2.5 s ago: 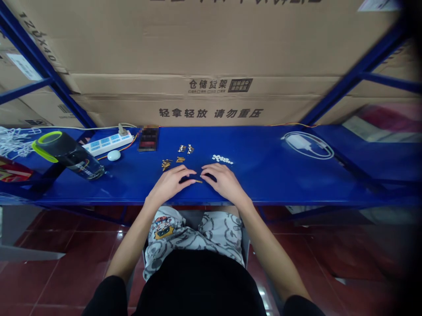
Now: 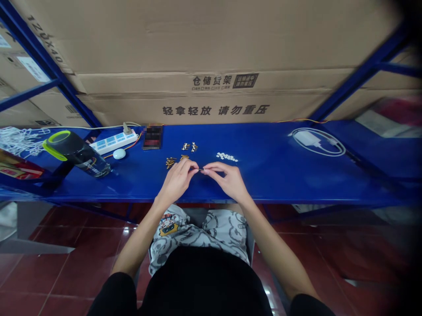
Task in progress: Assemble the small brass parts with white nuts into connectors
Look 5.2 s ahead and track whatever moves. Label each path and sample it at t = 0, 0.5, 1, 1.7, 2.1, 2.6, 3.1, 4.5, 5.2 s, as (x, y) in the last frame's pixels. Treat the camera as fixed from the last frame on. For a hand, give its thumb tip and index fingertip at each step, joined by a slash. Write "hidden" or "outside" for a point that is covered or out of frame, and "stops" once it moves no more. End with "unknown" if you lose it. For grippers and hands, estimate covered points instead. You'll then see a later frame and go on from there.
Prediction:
small brass pin: (200, 170) (201, 171) (202, 174) (204, 179) stops
small white nut: (203, 170) (202, 171) (202, 175) (202, 179) stops
left hand: (197, 170)/(198, 169) (198, 171)/(200, 171) (201, 175)/(200, 176) (193, 175)/(203, 170) (193, 175)/(203, 169) (194, 175)/(203, 170) (182, 168)/(187, 162) (187, 168)/(192, 165) (192, 169)/(192, 169)
right hand: (206, 171)/(203, 169) (205, 172)/(204, 171) (204, 174)/(201, 175) (212, 173)/(205, 167) (212, 172)/(205, 166) (212, 172)/(205, 167) (206, 180)/(203, 181) (225, 163)/(222, 161) (220, 164)/(218, 167)

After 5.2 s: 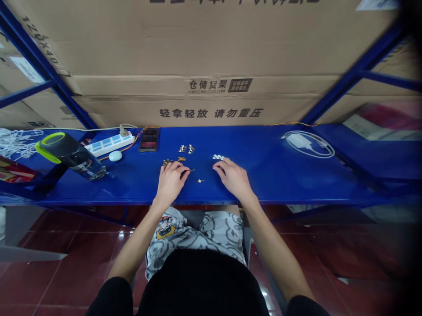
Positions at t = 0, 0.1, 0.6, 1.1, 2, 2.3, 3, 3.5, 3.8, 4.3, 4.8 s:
small brass pin: (192, 170) (192, 170) (200, 174) (202, 177) (202, 172) stops
small white nut: hidden hidden (209, 177) (205, 177) (207, 187) (206, 184) (200, 170) stops
left hand: (189, 170)/(189, 171) (189, 170)/(190, 171) (196, 174)/(198, 174) (198, 176)/(200, 176) (198, 172)/(200, 173) stops
right hand: (216, 166)/(214, 169) (216, 167)/(213, 169) (210, 172)/(207, 176) (208, 176)/(206, 179) (211, 166)/(208, 169) (207, 180)/(208, 178) (204, 169)/(204, 170) (203, 171)/(204, 171) (203, 169)/(205, 169) (204, 169)/(207, 171) (205, 171)/(208, 171)

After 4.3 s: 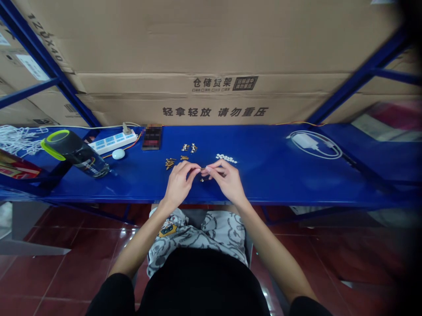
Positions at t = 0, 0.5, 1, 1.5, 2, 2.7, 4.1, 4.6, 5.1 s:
small white nut: (206, 169) (207, 170) (208, 168) (202, 169) (202, 174) stops
left hand: (200, 169)/(202, 170) (201, 169)/(202, 170) (202, 170)/(203, 172) (201, 170)/(201, 170) (197, 173)/(200, 173) (194, 174)/(200, 169) (194, 174)/(201, 170) (193, 172)/(197, 168) (190, 170)/(194, 167)

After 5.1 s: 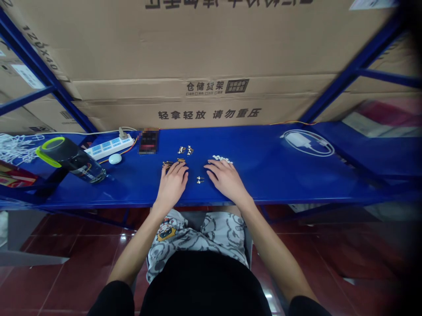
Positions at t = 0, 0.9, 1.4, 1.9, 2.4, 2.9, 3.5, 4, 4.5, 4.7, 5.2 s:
left hand: (187, 173)/(190, 169) (190, 174)/(192, 175) (193, 174)/(194, 175) (194, 175)/(196, 176) (195, 174)/(197, 176) (195, 174)/(197, 176) (195, 176)/(198, 179) (196, 176)/(198, 177) (198, 178)/(198, 177) (197, 176)/(197, 176) (192, 175)/(198, 173)
right hand: (210, 171)/(205, 167) (213, 168)/(209, 169) (206, 174)/(201, 174) (204, 177)/(197, 175) (204, 177)/(196, 175) (205, 178)/(196, 176) (203, 182)/(195, 183) (205, 176)/(201, 177) (204, 178)/(199, 178) (203, 176)/(200, 176) (205, 172)/(203, 174)

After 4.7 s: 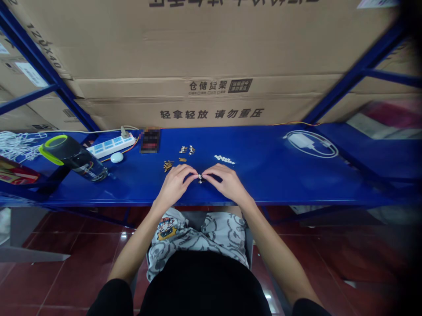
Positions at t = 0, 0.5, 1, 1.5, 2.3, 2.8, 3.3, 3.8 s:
right hand: (205, 176)/(201, 176) (207, 172)/(204, 174) (208, 172)/(203, 172) (212, 171)/(204, 168) stops

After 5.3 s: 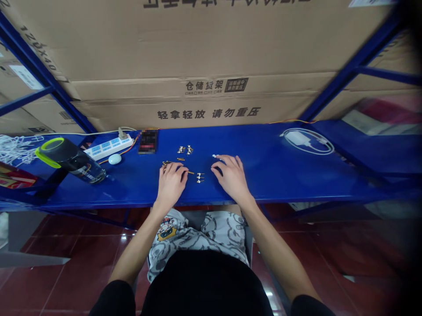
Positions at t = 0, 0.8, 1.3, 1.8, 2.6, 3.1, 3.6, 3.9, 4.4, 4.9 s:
small brass pin: (191, 173) (196, 172) (198, 173) (200, 173) (199, 175) (200, 176) (200, 176) (199, 175) (199, 175) (205, 168)
small white nut: hidden (206, 167) (202, 173) (203, 173) (200, 175) (200, 176) (200, 176) (199, 176) (199, 175) (204, 168)
left hand: (186, 172)/(189, 172) (193, 172)/(194, 172) (196, 174)/(197, 173) (197, 175)/(198, 174) (197, 175)/(198, 175) (198, 175)/(199, 176) (200, 177)/(201, 177) (199, 175)/(198, 175) (199, 176)/(198, 177) (191, 172)/(196, 169)
right hand: (214, 167)/(211, 169) (209, 169)/(205, 167) (205, 175)/(199, 175) (205, 174)/(203, 174) (204, 177)/(201, 176) (205, 178)/(198, 175) (205, 180)/(199, 181) (204, 177)/(198, 175) (202, 176)/(197, 176) (208, 167)/(206, 169)

